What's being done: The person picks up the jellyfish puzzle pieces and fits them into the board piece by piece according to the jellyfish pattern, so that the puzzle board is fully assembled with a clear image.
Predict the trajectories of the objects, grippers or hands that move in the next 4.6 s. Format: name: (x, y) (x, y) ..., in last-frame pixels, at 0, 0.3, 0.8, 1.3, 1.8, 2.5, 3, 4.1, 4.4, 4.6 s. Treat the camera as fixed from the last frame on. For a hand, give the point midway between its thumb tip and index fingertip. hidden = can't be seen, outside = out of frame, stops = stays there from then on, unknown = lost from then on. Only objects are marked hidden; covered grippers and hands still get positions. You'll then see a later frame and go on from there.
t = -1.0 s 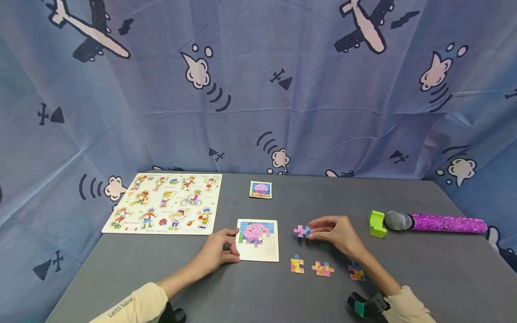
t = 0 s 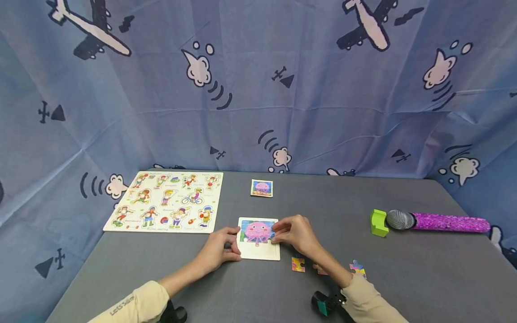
yellow corner jigsaw piece: (298, 265) (298, 265) (298, 265) (298, 265) (297, 264) (289, 257) (274, 255) (245, 246) stops
right hand: (280, 235) (280, 236) (282, 233) (305, 243) (309, 263) (301, 256) (287, 253) (258, 245) stops

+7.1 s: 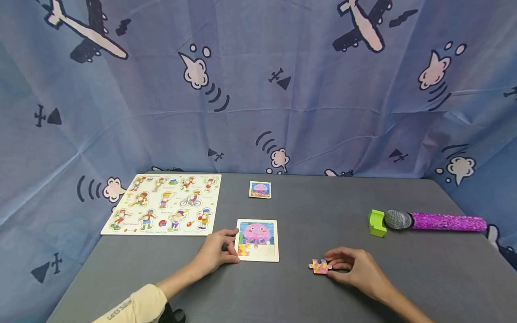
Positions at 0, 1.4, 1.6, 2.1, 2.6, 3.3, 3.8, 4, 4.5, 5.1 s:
pink and orange two-tab jigsaw piece: (320, 266) (259, 249) (256, 248) stops
blue and yellow corner jigsaw piece: (356, 271) (356, 271) (356, 271) (356, 271) (356, 271) (356, 271) (356, 269) (346, 262) (309, 252) (271, 249)
right hand: (333, 264) (273, 247) (269, 248) (268, 248) (276, 242) (361, 255) (366, 267) (359, 261) (321, 251) (285, 247)

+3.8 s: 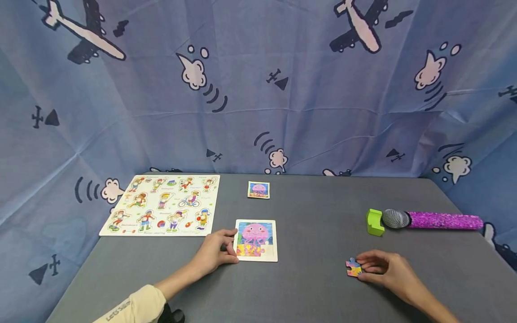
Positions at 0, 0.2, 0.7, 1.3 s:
blue and yellow corner jigsaw piece: (354, 268) (344, 261) (307, 251) (269, 249)
right hand: (364, 266) (357, 260) (320, 250) (283, 247)

